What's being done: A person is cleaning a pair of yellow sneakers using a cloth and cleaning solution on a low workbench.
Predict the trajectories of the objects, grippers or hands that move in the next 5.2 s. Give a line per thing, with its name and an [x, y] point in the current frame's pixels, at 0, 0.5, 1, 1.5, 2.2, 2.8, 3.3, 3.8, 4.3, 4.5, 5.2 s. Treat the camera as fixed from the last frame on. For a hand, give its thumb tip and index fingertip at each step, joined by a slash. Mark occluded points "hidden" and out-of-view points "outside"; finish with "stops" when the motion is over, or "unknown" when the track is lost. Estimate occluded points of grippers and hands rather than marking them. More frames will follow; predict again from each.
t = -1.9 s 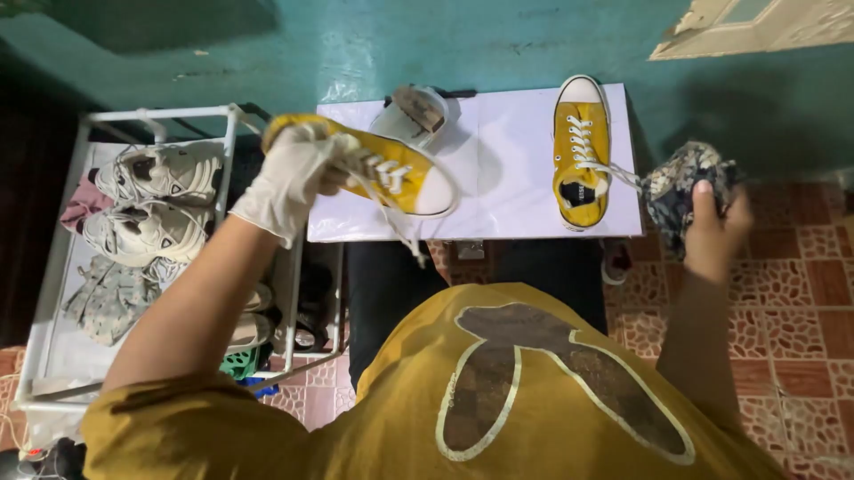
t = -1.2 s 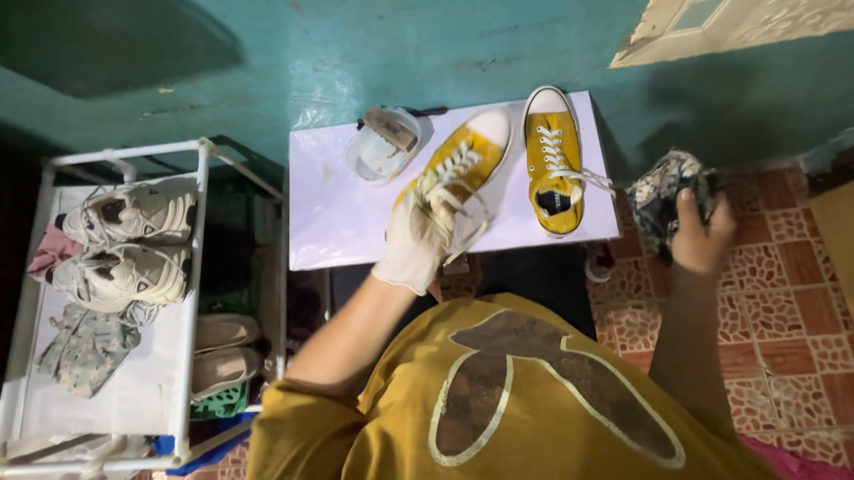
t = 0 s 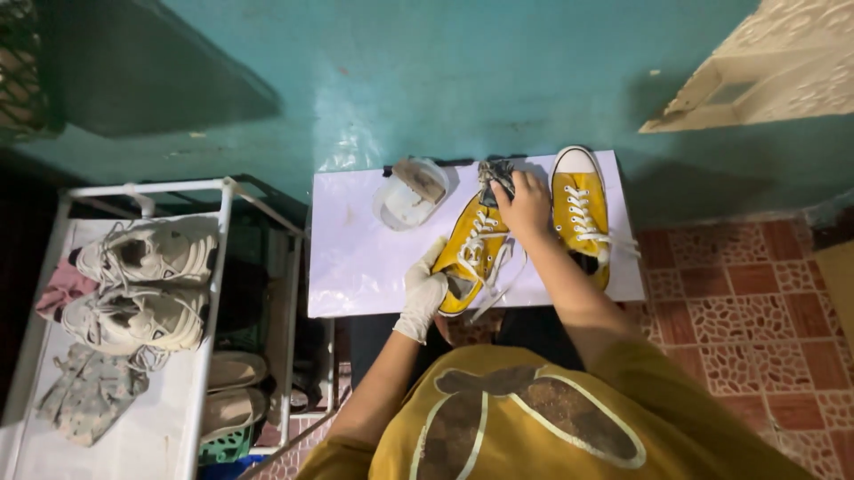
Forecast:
yellow canvas sneaker with white laces: [476, 243] [476, 237] [477, 231] [468, 213] [504, 239] [493, 233] [485, 229] [490, 235] [490, 240] [492, 241] [485, 245]
dark patterned cloth: [498, 180] [499, 202] [556, 291] [606, 252] [578, 204] [491, 224] [481, 209] [578, 170] [517, 241] [506, 285] [501, 285]
left hand: [454, 269]/[455, 228] [443, 259]/[446, 237] [462, 271]/[446, 248] [433, 245]/[434, 230] [489, 301]/[464, 241] [476, 290]/[463, 248] [470, 283]/[454, 241] [458, 293]/[425, 254] [486, 322]/[471, 275] [492, 325]/[478, 277] [483, 334]/[468, 259]
right hand: [491, 184]/[511, 178] [492, 214]/[506, 201] [556, 310]/[552, 286] [588, 267]/[600, 234] [565, 211]/[594, 169] [489, 236]/[494, 227] [490, 229]/[485, 213] [574, 171]/[582, 132] [512, 247]/[519, 214] [500, 291]/[497, 256] [489, 287]/[500, 253]

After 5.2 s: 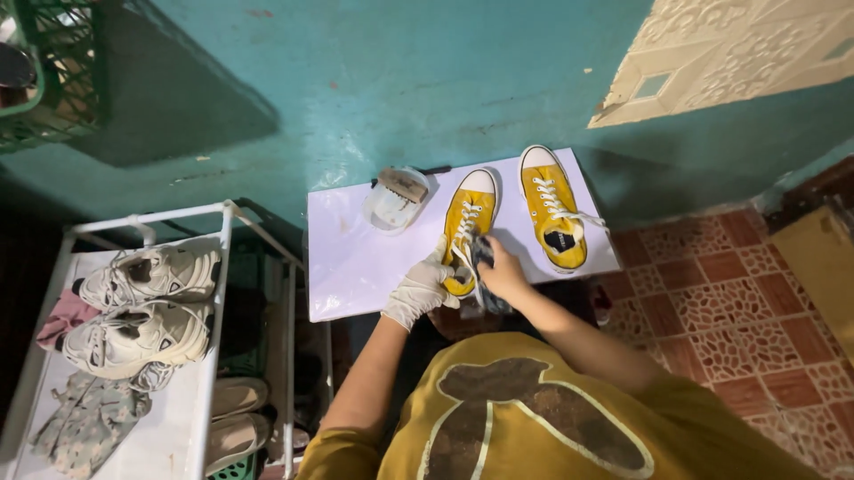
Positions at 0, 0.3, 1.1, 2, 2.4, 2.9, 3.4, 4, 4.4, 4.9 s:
dark patterned cloth: [486, 267] [530, 238] [488, 162] [492, 155] [472, 250] [514, 215] [479, 208] [494, 170] [499, 258] [492, 194]
left hand: [474, 306]/[454, 244] [471, 286]/[434, 242] [472, 297]/[460, 281] [474, 291]/[460, 270] [472, 287]/[458, 269] [490, 228]/[460, 195] [467, 243]/[464, 239] [470, 246]/[468, 232] [479, 244]/[466, 205] [475, 260]/[447, 217]
right hand: [476, 269]/[481, 240] [519, 240]/[530, 207] [485, 168]/[490, 150] [487, 169]/[490, 146] [475, 267]/[468, 242] [509, 198]/[523, 189] [475, 220]/[476, 196] [492, 171]/[491, 144] [490, 255]/[488, 240] [470, 215]/[488, 188]

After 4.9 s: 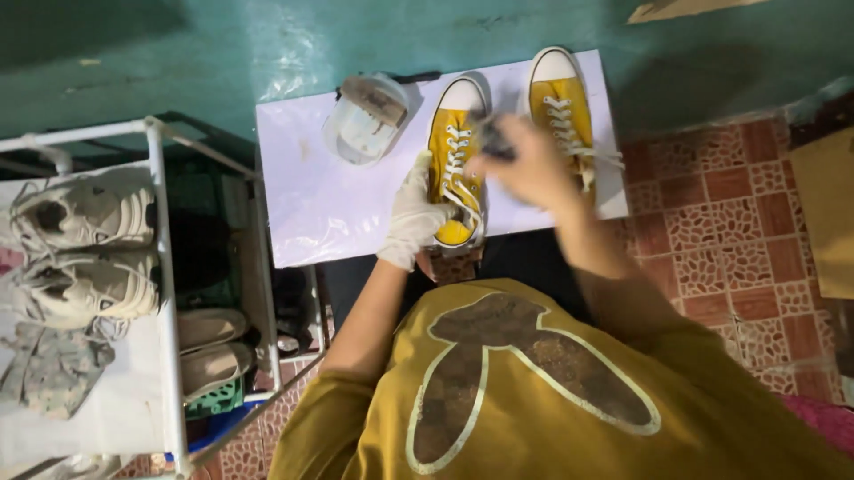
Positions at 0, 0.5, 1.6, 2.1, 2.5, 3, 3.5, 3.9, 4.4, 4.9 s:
yellow canvas sneaker with white laces: [456, 163] [460, 160] [458, 157] [461, 159] [460, 154] [459, 159] [461, 155] [428, 147] [404, 147] [393, 155]
dark patterned cloth: [490, 139] [527, 208] [445, 173] [502, 140] [450, 186] [531, 229] [472, 199] [436, 183] [416, 187] [512, 124]
left hand: [463, 210]/[431, 151] [448, 197]/[435, 161] [453, 189]/[402, 135] [450, 177]/[403, 140] [450, 184]/[416, 138] [455, 209]/[430, 166] [461, 258]/[449, 221] [425, 238]/[411, 208] [409, 240]/[388, 215] [402, 245]/[380, 226]
right hand: [459, 170]/[484, 126] [517, 224]/[511, 190] [430, 193]/[429, 161] [513, 118]/[509, 113] [468, 207]/[444, 184] [531, 250]/[522, 227] [469, 234]/[475, 182] [444, 211]/[433, 172] [430, 206]/[415, 174] [534, 150]/[518, 110]

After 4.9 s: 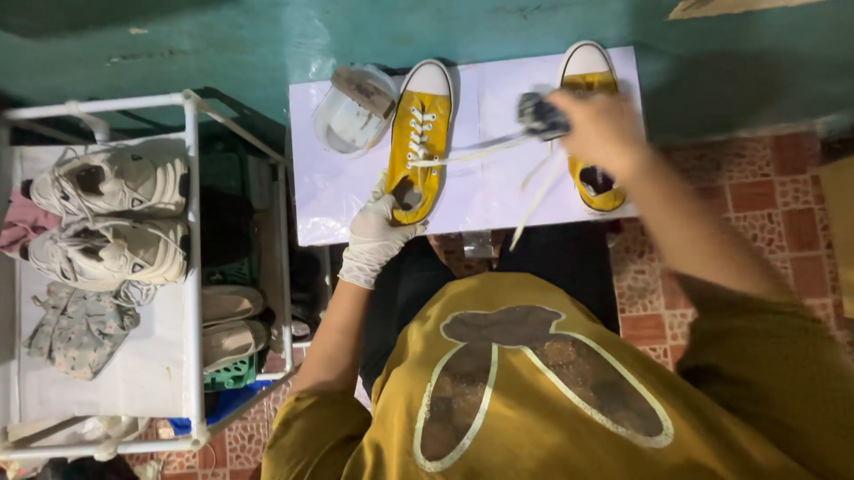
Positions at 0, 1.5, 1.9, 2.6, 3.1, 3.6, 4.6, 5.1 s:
dark patterned cloth: [542, 115] [584, 77] [567, 112] [494, 97] [488, 104] [567, 60] [469, 137] [488, 148]
left hand: [424, 230]/[403, 210] [525, 164]/[516, 146] [478, 191]/[472, 194] [463, 214]/[458, 216] [465, 226]/[461, 219] [503, 179]/[482, 169] [494, 270]/[496, 239] [427, 192]/[400, 158]
right hand: [562, 142]/[548, 101] [609, 66]/[620, 61] [578, 114]/[600, 99] [491, 103]/[510, 86] [496, 119]/[499, 90] [591, 49]/[599, 30] [475, 157]/[476, 131] [488, 145]/[491, 123]

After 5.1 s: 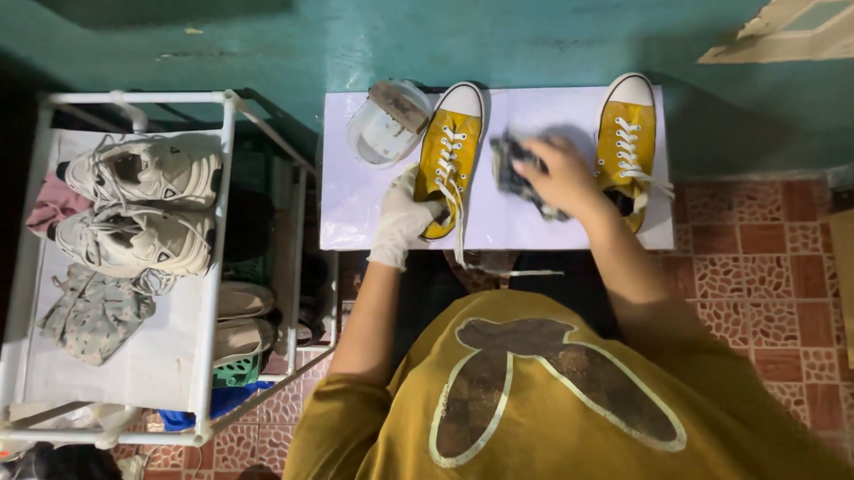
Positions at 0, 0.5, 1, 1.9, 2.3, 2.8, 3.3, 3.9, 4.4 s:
dark patterned cloth: [518, 171] [435, 161] [496, 161] [478, 117] [415, 190] [507, 69] [476, 132] [527, 106] [486, 132]
left hand: [454, 207]/[430, 173] [421, 178]/[417, 167] [434, 181]/[427, 172] [432, 182]/[428, 177] [426, 193]/[413, 179] [427, 181]/[431, 178] [425, 176]/[428, 179] [455, 257]/[426, 188] [457, 243]/[443, 223]
right hand: [519, 168]/[523, 147] [448, 186]/[444, 157] [484, 177]/[491, 153] [484, 118]/[476, 97] [443, 191]/[417, 177] [507, 77]/[524, 57] [493, 154]/[486, 124] [520, 109]/[535, 96] [488, 147]/[492, 126]

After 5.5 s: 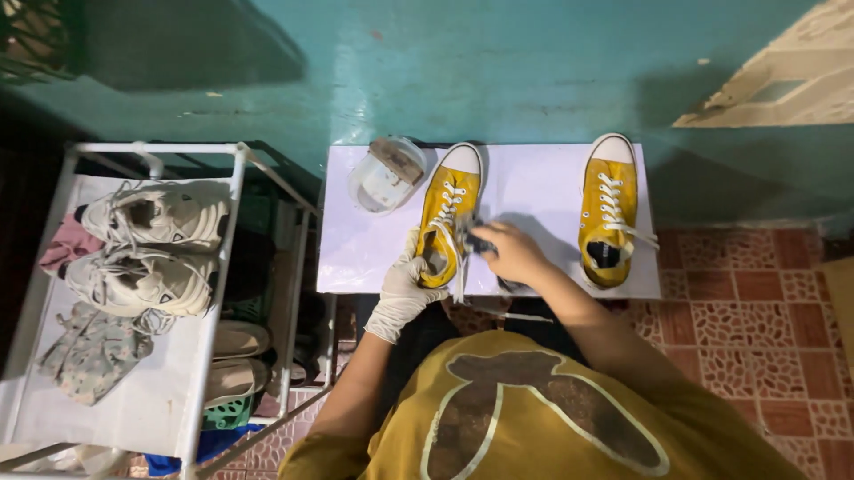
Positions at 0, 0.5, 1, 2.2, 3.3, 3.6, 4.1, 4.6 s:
dark patterned cloth: [480, 244] [473, 174] [500, 257] [472, 180] [457, 192] [483, 249] [480, 180] [439, 222]
left hand: [447, 297]/[434, 271] [449, 291]/[433, 267] [453, 292]/[437, 270] [457, 242]/[449, 238] [457, 238]/[446, 248] [454, 232]/[446, 238] [421, 252]/[431, 238] [424, 239]/[425, 225]
right hand: [486, 257]/[469, 234] [477, 195]/[475, 166] [497, 269]/[484, 246] [476, 199]/[469, 170] [482, 212]/[460, 191] [496, 259]/[470, 242] [489, 196]/[479, 162] [461, 236]/[438, 218]

